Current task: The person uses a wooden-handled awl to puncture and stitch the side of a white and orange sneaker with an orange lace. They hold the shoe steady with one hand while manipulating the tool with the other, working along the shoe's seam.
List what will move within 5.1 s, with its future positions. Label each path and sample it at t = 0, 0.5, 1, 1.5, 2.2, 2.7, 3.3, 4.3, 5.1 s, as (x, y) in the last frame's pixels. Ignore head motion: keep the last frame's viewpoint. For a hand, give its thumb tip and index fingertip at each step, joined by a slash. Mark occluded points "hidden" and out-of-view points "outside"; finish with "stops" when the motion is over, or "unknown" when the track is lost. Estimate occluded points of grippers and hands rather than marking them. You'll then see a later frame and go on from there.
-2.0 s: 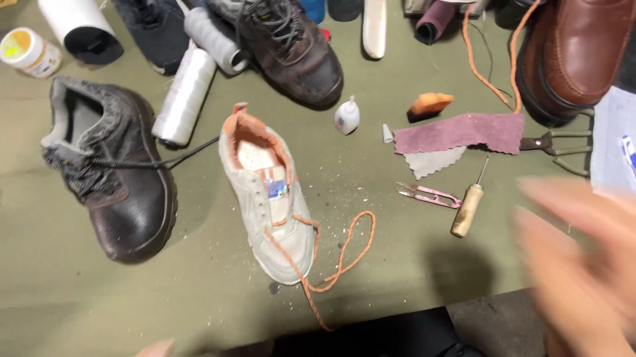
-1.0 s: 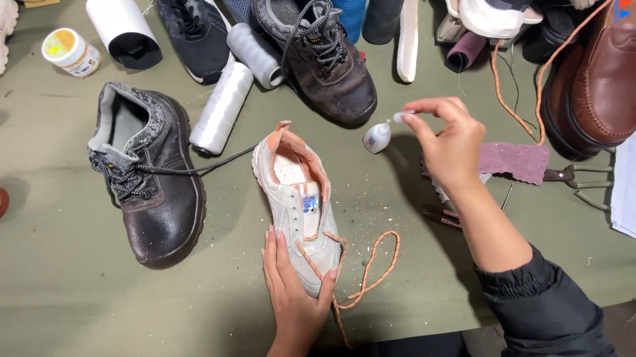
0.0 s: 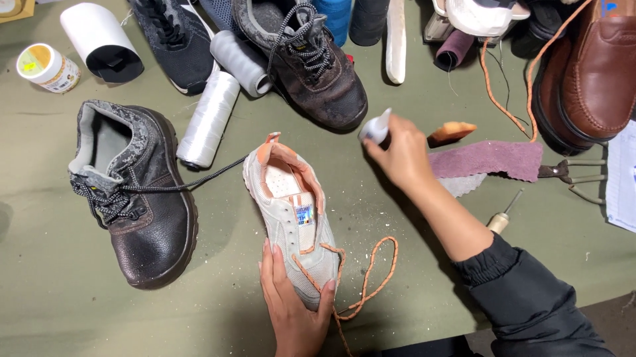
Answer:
white and orange laced sneaker: (294, 218) (291, 216) (292, 220) (292, 220) (292, 220) (297, 233) (353, 198) (345, 219) (342, 221)
wooden-handled awl: (499, 221) (499, 221) (492, 242) (525, 234) (513, 255) (492, 264) (496, 301) (429, 314) (400, 272)
small white glue bottle: (375, 130) (380, 90) stops
small translucent glue cap: (386, 115) (389, 70) stops
left hand: (329, 281)/(276, 252) (328, 280)/(276, 251) (333, 304)/(319, 294) (368, 324)/(366, 326) (297, 288)/(265, 253) (303, 212)/(290, 210) (347, 211)/(335, 209) (358, 209)/(347, 206) (352, 216)/(333, 208)
right hand: (368, 139)/(383, 130) (380, 111)/(396, 89) (484, 233)/(489, 222) (479, 249)/(468, 243) (530, 243)/(538, 220) (483, 252)/(493, 225) (484, 266)/(477, 256) (421, 279)/(429, 279) (382, 243)/(382, 233)

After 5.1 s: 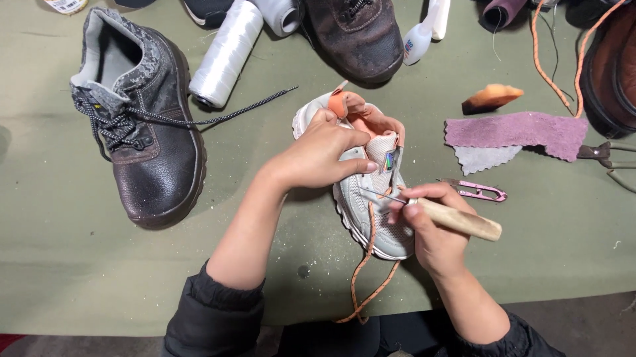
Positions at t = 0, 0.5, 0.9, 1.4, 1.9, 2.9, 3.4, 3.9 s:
wooden-handled awl: (444, 215) (434, 224) (432, 226) (431, 229) (427, 231) (433, 232) (440, 227) (435, 224)
right hand: (406, 202)/(406, 194) (385, 205)/(391, 209) (385, 206)/(390, 212) (385, 209)/(390, 214) (382, 210)/(387, 215) (385, 210)/(389, 221) (392, 204)/(394, 218) (388, 203)/(390, 215)

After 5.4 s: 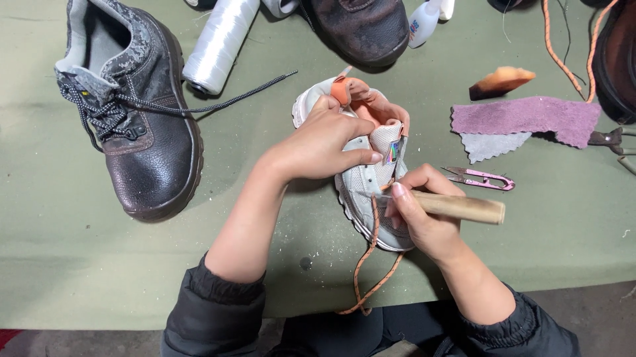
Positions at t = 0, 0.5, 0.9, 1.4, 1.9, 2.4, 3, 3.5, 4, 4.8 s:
white and orange laced sneaker: (363, 171) (363, 171) (364, 169) (363, 171) (368, 170) (364, 156) (364, 156) (375, 171) (398, 159) (396, 160)
wooden-handled awl: (447, 205) (442, 210) (445, 203) (442, 205) (509, 200) (530, 254) (520, 257) (475, 268) (532, 275) (462, 230)
left hand: (379, 163)/(359, 154) (379, 163)/(357, 155) (379, 163)/(356, 154) (379, 163)/(356, 153) (379, 160)/(363, 151) (377, 252)/(396, 241) (349, 168)/(348, 162) (416, 131)/(376, 134) (414, 168)/(404, 147) (352, 257)/(341, 261)
right hand: (392, 184)/(392, 198) (388, 187)/(392, 204) (388, 186)/(392, 208) (388, 189)/(395, 215) (454, 178)/(445, 197) (510, 228)/(487, 211) (497, 231)/(463, 213) (448, 246)/(457, 237) (496, 246)/(498, 240) (411, 215)/(416, 208)

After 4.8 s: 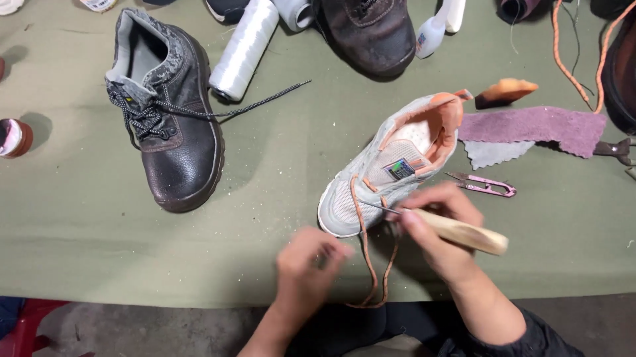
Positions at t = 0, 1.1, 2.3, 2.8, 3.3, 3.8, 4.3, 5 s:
wooden-handled awl: (449, 229) (400, 214) (403, 215) (402, 214) (401, 202) (406, 195) (420, 203) (394, 201)
left hand: (352, 251)/(341, 255) (358, 235)/(325, 194) stops
right hand: (404, 213)/(409, 208) (364, 199)/(373, 211) (366, 202)/(376, 214) (366, 201)/(375, 213) (362, 194)/(372, 206) (367, 193)/(379, 205) (377, 195)/(385, 208) (356, 203)/(368, 210)

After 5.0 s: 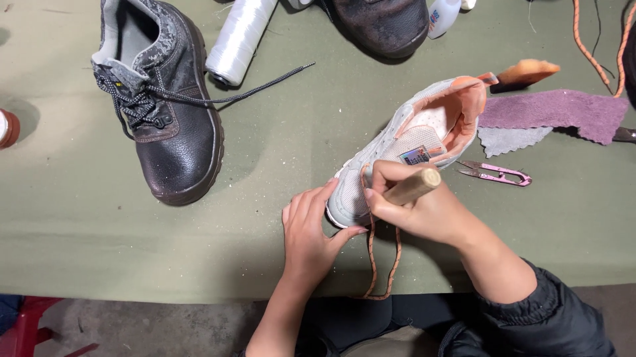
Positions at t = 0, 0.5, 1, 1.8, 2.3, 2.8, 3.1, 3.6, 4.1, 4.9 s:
wooden-handled awl: (406, 190) (415, 182) (409, 183) (406, 179) (400, 176) (404, 184) (407, 183) (419, 179) (432, 181) (589, 224)
left hand: (366, 230)/(335, 183) (365, 230)/(334, 183) (365, 230)/(334, 183) (365, 230)/(334, 184) (366, 231)/(336, 184) (366, 232)/(337, 184) (365, 232)/(337, 184) (366, 233)/(339, 185) (366, 234)/(339, 185) (411, 300)/(400, 263)
right hand: (366, 193)/(379, 200) (372, 188)/(382, 196) (369, 190)/(379, 197) (364, 189)/(373, 195) (369, 187)/(382, 193) (375, 189)/(387, 193) (375, 189)/(389, 193) (386, 186)/(399, 189) (396, 187)/(408, 192) (549, 199)/(552, 214)

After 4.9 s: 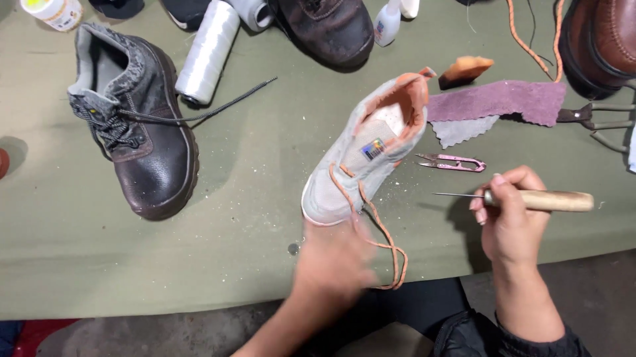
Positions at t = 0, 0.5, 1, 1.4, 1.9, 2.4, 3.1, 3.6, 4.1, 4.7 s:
white and orange laced sneaker: (368, 149) (368, 149) (368, 149) (368, 149) (367, 151) (367, 148) (367, 153) (357, 150) stops
wooden-handled awl: (532, 199) (449, 212) (403, 197) (406, 198) (453, 196) (417, 180) (399, 138) (398, 132) (400, 134) (399, 138)
left hand: (379, 287)/(365, 253) (336, 240)/(339, 237) (238, 216)/(225, 198) (263, 211)/(254, 195) (351, 219)/(315, 172) (344, 218)/(319, 170) (328, 191)/(326, 146) (329, 189)/(327, 144) (328, 191)/(326, 144) (325, 199)/(325, 145)
right hand: (496, 180)/(500, 193) (409, 201)/(416, 200) (354, 195)/(365, 204) (364, 198)/(376, 209) (411, 182)/(416, 179) (374, 177)/(380, 168) (361, 143)/(365, 144) (361, 136)/(362, 138) (362, 141)/(363, 143) (360, 143)/(362, 144)

